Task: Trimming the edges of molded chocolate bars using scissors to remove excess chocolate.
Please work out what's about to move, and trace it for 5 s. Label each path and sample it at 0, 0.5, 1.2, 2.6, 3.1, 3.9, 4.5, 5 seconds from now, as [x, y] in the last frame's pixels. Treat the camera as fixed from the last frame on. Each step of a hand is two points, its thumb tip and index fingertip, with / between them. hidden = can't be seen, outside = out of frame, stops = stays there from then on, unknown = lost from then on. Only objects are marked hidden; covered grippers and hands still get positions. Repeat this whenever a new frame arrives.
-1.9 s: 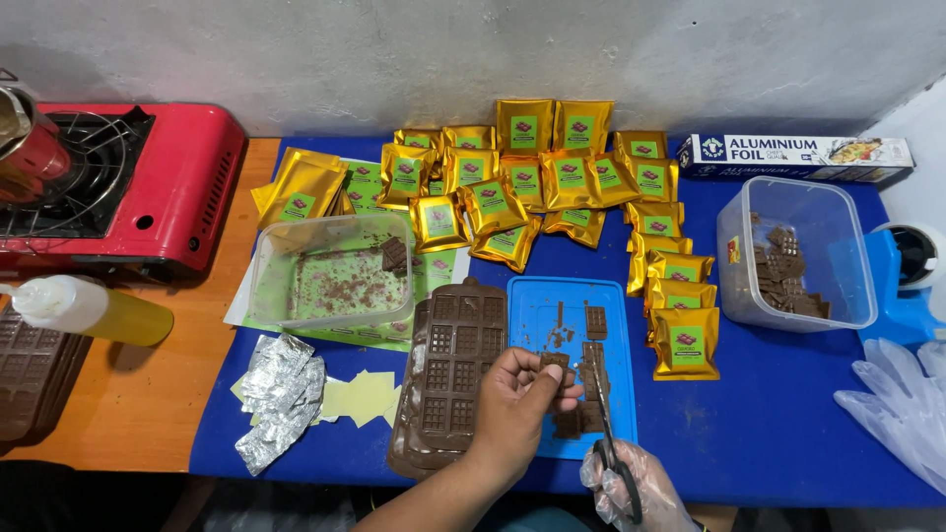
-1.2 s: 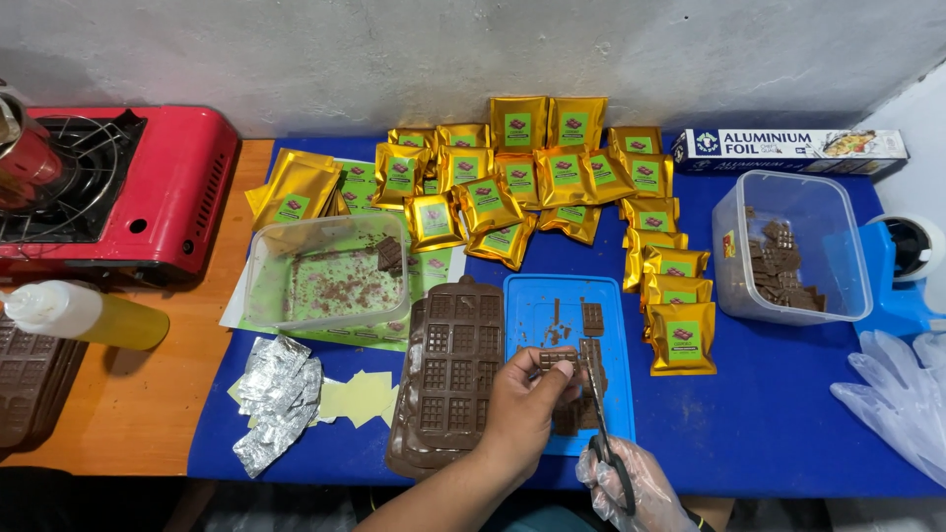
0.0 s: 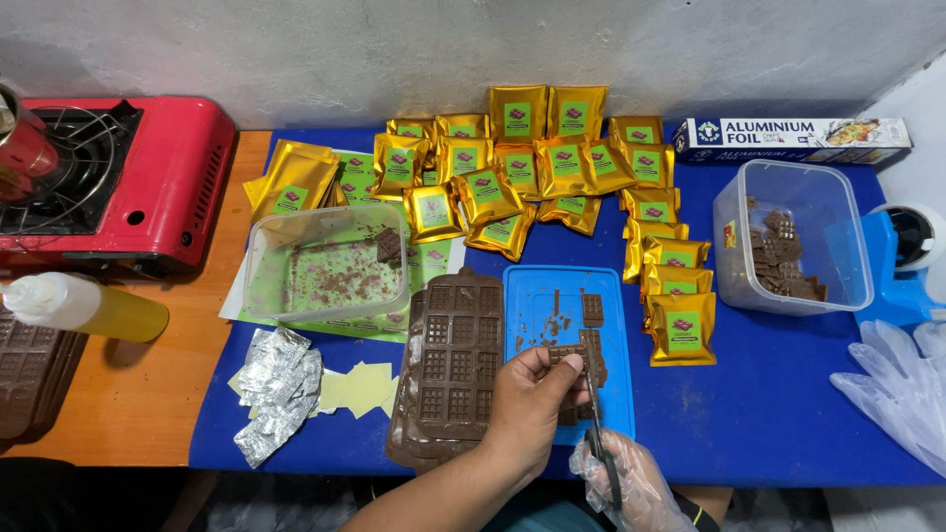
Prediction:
black-handled scissors: [596, 424] [596, 424] [593, 423] [595, 392] [580, 382] [579, 421] [579, 425] [593, 419]
small molded chocolate bar: [566, 358] [566, 358] [562, 356] [537, 351] [526, 350] [546, 356] [552, 357] [541, 347]
left hand: [579, 358]/[574, 372] [578, 359]/[574, 373] [573, 357]/[570, 368] [533, 349]/[546, 358] [519, 346]/[536, 352] [547, 357]/[550, 375] [552, 359]/[556, 374] [539, 353]/[548, 358]
right hand: [591, 454]/[593, 440] [610, 463]/[592, 457] [582, 459]/[594, 465] [621, 406]/[594, 453] [611, 388]/[576, 436] [569, 447]/[571, 453] [561, 458]/[572, 461] [583, 445]/[579, 452]

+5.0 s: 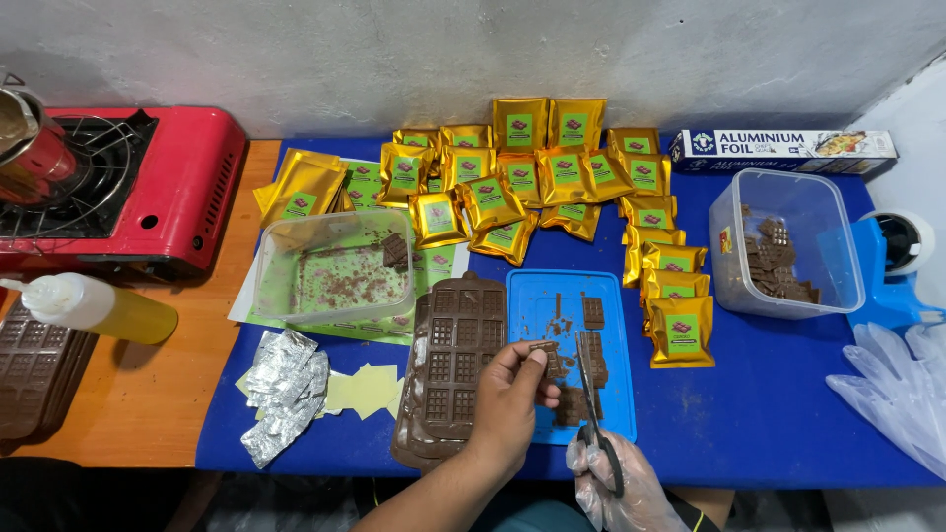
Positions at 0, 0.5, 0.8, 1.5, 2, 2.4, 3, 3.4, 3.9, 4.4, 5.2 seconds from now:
black-handled scissors: [594, 421] [598, 419] [608, 417] [608, 417] [613, 417] [609, 415] [636, 413] [645, 409] stops
small molded chocolate bar: [542, 349] [548, 353] [554, 361] [393, 242] stops
left hand: [541, 354]/[550, 360] [550, 354]/[555, 362] [556, 360]/[561, 350] [401, 231]/[394, 226] [393, 235]/[385, 229] [399, 238]/[398, 244] [549, 334]/[561, 368] [578, 367]/[572, 344] [594, 381]/[586, 364] [594, 385]/[581, 358] [575, 426]/[563, 389]
right hand: [584, 446]/[580, 454] [597, 444]/[583, 449] [608, 438]/[596, 455] [611, 443]/[595, 448] [616, 443]/[600, 452] [613, 437]/[597, 450] [634, 435]/[616, 451] [642, 432]/[624, 447] stops

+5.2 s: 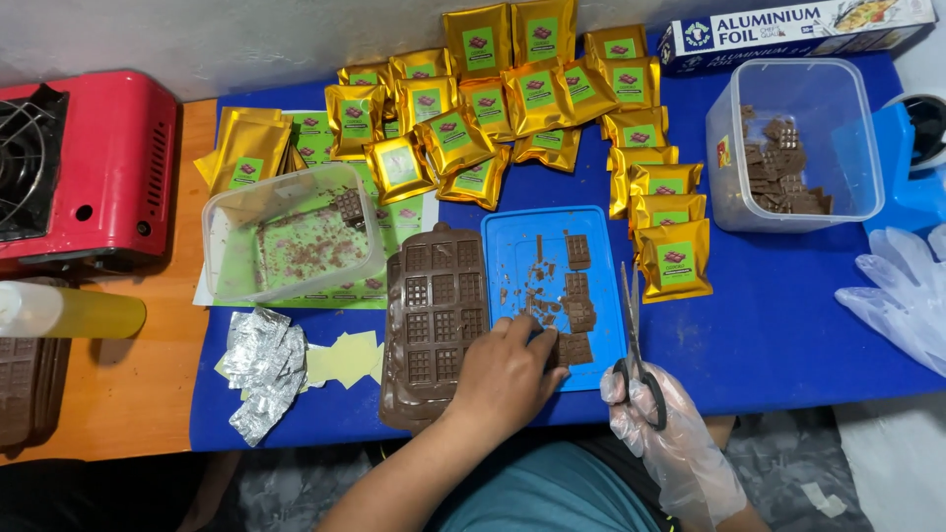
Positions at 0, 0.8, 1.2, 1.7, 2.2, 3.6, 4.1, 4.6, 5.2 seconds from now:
black-handled scissors: [634, 355] [627, 356] [625, 357] [625, 358] [626, 356] [569, 394] stops
small molded chocolate bar: [555, 353] [555, 353] [555, 353] [559, 352] [560, 347] [537, 327] stops
left hand: [565, 374]/[550, 337] [567, 373]/[546, 344] [568, 370]/[547, 334] [567, 372]/[549, 336] [562, 369]/[556, 330] [541, 338]/[508, 283] [534, 340]/[505, 284] [536, 345]/[509, 288] [538, 344]/[513, 290]
right hand: [634, 385]/[617, 395] [623, 384]/[612, 394] [623, 384]/[611, 394] [622, 384]/[612, 395] [622, 385]/[610, 394] [566, 426]/[560, 425] [564, 431]/[556, 430] [564, 432]/[558, 432] [554, 431]/[559, 425]

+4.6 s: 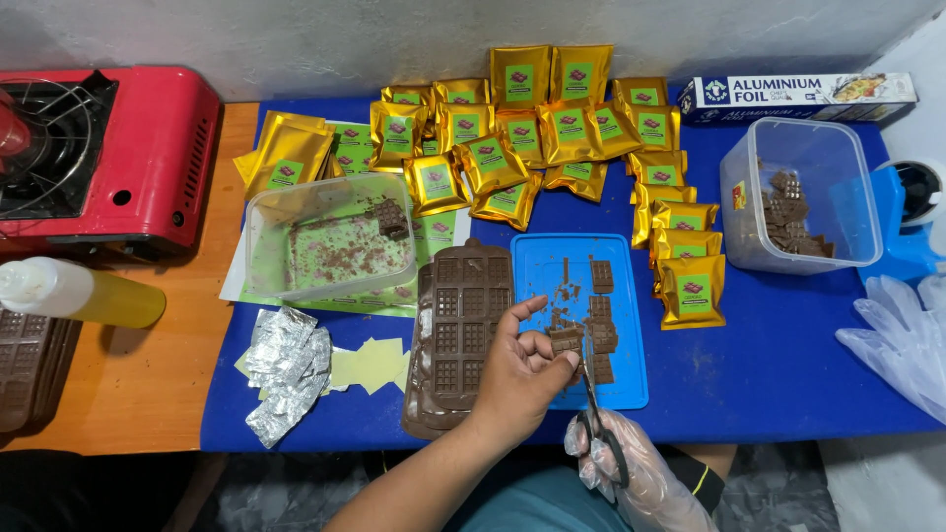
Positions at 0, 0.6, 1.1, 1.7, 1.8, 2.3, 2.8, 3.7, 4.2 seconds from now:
left hand: [572, 356]/[544, 301] [573, 355]/[548, 304] [575, 353]/[550, 302] [568, 348]/[550, 332] [567, 348]/[550, 335] [565, 345]/[566, 337] [561, 339]/[563, 347] [570, 344]/[564, 353] [570, 342]/[565, 352]

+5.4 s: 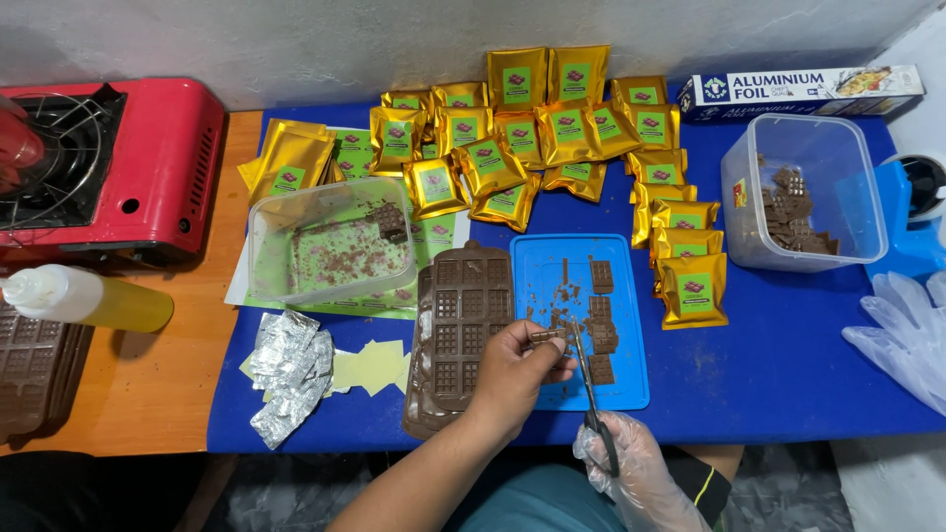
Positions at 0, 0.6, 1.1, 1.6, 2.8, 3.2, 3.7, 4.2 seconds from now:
black-handled scissors: [591, 402] [596, 402] [595, 404] [593, 408] [595, 399] [618, 389] [645, 389] [658, 381]
small molded chocolate bar: [548, 337] [560, 334] [561, 331] [558, 337] [545, 332] [550, 335] [568, 335] [452, 276]
left hand: [560, 340]/[556, 349] [565, 345]/[554, 363] [560, 345]/[564, 347] [548, 337]/[547, 362] [535, 335]/[538, 360] [539, 336]/[542, 355] [564, 349]/[558, 313] [477, 270]/[467, 260]
right hand: [583, 433]/[588, 446] [591, 430]/[587, 440] [587, 434]/[583, 446] [582, 437]/[582, 452] [583, 426]/[593, 445] [625, 415]/[607, 441] [644, 432]/[624, 410] [661, 400]/[655, 398]

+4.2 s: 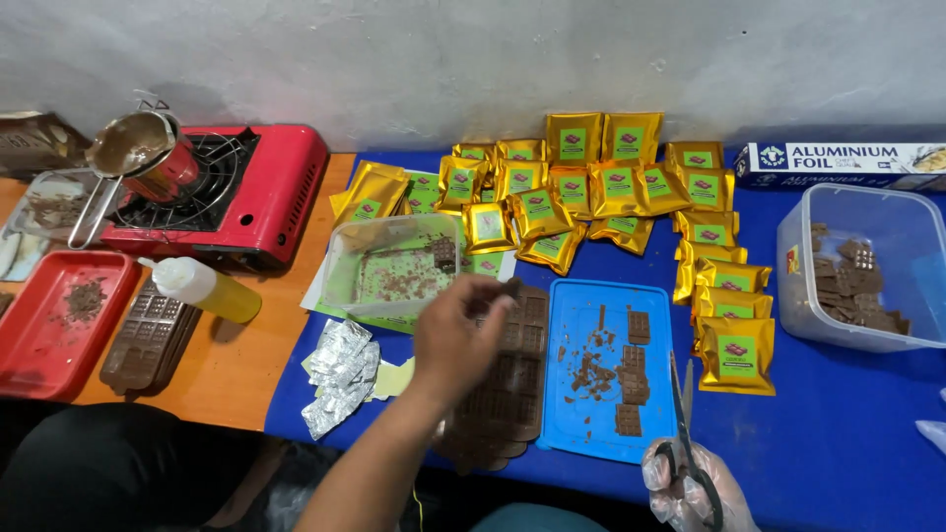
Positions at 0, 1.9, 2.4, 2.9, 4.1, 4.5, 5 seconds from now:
black-handled scissors: [684, 440] [695, 432] [694, 433] [687, 430] [619, 461] stops
small molded chocolate bar: [488, 306] [431, 292] stops
small molded chocolate bar: [633, 384] [634, 386] [634, 394] [595, 371] [591, 382] stops
left hand: [509, 303]/[502, 293] [633, 399]/[616, 363] [631, 404]/[623, 389] [594, 373]/[593, 366] [590, 377]/[589, 380] stops
right hand: [687, 462]/[678, 456] [698, 477]/[663, 460] [684, 457]/[680, 466] [684, 464]/[661, 468] [612, 485]/[606, 493] [602, 481]/[599, 494] [604, 485]/[618, 498]

